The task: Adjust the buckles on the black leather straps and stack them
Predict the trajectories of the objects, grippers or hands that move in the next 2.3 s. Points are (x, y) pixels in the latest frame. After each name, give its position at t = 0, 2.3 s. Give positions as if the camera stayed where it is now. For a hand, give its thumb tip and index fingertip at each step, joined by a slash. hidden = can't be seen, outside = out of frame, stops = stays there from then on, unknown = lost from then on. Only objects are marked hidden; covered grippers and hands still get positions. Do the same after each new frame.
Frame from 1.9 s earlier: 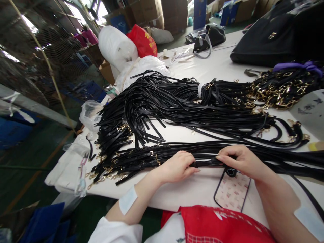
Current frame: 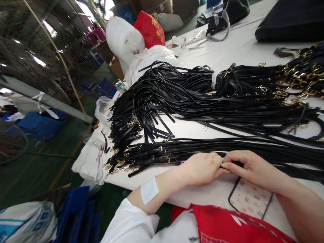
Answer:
black leather strap with buckle: (223, 164) (199, 162)
right hand: (223, 166)/(225, 172) outside

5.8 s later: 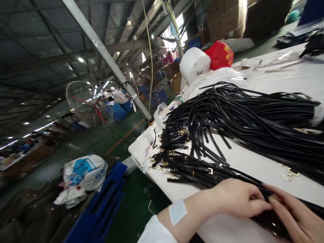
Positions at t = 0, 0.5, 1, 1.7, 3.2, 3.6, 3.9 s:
long black leather strap: (286, 205) hidden hidden (297, 216) stops
short black buckle strap: hidden hidden (183, 134) (241, 181) (270, 197) (276, 200) (278, 203)
left hand: (266, 208)/(260, 207) (206, 156)/(207, 158) (184, 139)/(185, 138) (244, 177)/(248, 183) (268, 174)/(271, 196) (278, 178)/(275, 199) (278, 188)/(271, 203)

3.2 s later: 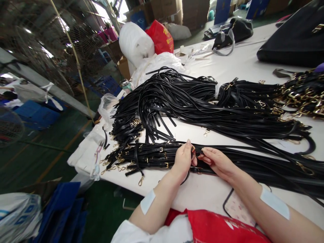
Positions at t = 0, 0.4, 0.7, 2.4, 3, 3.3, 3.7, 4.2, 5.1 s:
long black leather strap: (208, 156) (206, 156) (206, 157) (220, 157) (228, 149) (228, 150) (221, 153) (221, 158) (217, 157)
short black buckle strap: (192, 154) (195, 154) (196, 156) (203, 157) (205, 152) (205, 151) (206, 154) (207, 156) (200, 160)
left hand: (190, 139)/(194, 153) (195, 139)/(196, 153) (195, 146)/(195, 157) (209, 161)/(208, 161) (205, 153)/(207, 160) (205, 152)/(207, 159) (209, 155)/(209, 160) (210, 157)/(209, 164) (213, 164)/(209, 159)
right hand: (202, 149)/(201, 158) (202, 152)/(202, 159) (201, 153)/(202, 162) (223, 162)/(214, 157) (231, 146)/(217, 149) (230, 148)/(217, 149) (224, 153)/(214, 154) (219, 162)/(212, 156) (222, 155)/(227, 167)

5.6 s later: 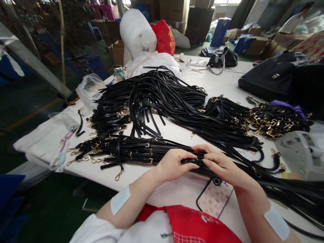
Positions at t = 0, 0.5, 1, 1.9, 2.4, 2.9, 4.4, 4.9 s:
long black leather strap: (202, 162) (202, 161) (203, 163) (204, 163) (201, 165) (200, 167) (202, 167) (208, 167)
short black buckle strap: (189, 161) (191, 161) (193, 163) (193, 163) (183, 163) (174, 164) (186, 164) (192, 164)
left hand: (198, 167)/(199, 159) (201, 166)/(196, 161) (205, 168)/(199, 163) (200, 161)/(207, 162) (186, 150)/(192, 151) (177, 170)/(179, 164) (194, 171)/(195, 165) (198, 170)/(200, 164)
right hand: (205, 160)/(203, 170) (202, 160)/(203, 170) (202, 161)/(201, 170) (197, 166)/(198, 163) (199, 167)/(201, 159) (211, 161)/(215, 172) (203, 167)/(210, 179) (208, 163)/(212, 176)

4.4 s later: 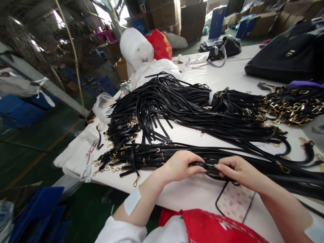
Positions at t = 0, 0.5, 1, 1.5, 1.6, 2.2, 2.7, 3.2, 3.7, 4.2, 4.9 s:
long black leather strap: (214, 167) (220, 166) (220, 169) (218, 171) (218, 171) (213, 167) (215, 192) (215, 189) (214, 195) (214, 200) (215, 206)
short black buckle strap: (197, 165) (203, 165) (205, 167) (206, 169) (205, 168) (201, 166) (204, 191) (201, 187) (202, 194) (199, 198) (199, 202)
left hand: (206, 172)/(206, 165) (210, 170)/(212, 164) (216, 174)/(217, 167) (217, 174)/(218, 172) (216, 174)/(219, 172) (213, 171)/(213, 165) (211, 196)/(212, 189) (214, 195)/(210, 187) (216, 202)/(211, 195) (212, 207)/(210, 199) (211, 211)/(209, 203)
right hand: (215, 166)/(225, 179) (219, 162)/(227, 176) (213, 164)/(223, 176) (214, 167)/(224, 179) (214, 167)/(224, 180) (211, 166)/(218, 180) (211, 189)/(222, 205) (213, 189)/(220, 204) (211, 194)/(219, 210) (211, 201)/(219, 218) (213, 207)/(219, 223)

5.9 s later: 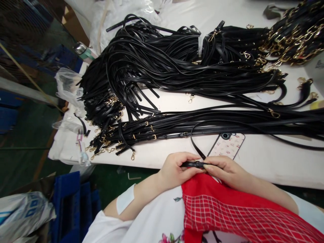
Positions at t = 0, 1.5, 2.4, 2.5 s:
left hand: (202, 171)/(200, 160) (202, 177)/(203, 170) stops
right hand: (204, 166)/(205, 176) (200, 171)/(205, 181) stops

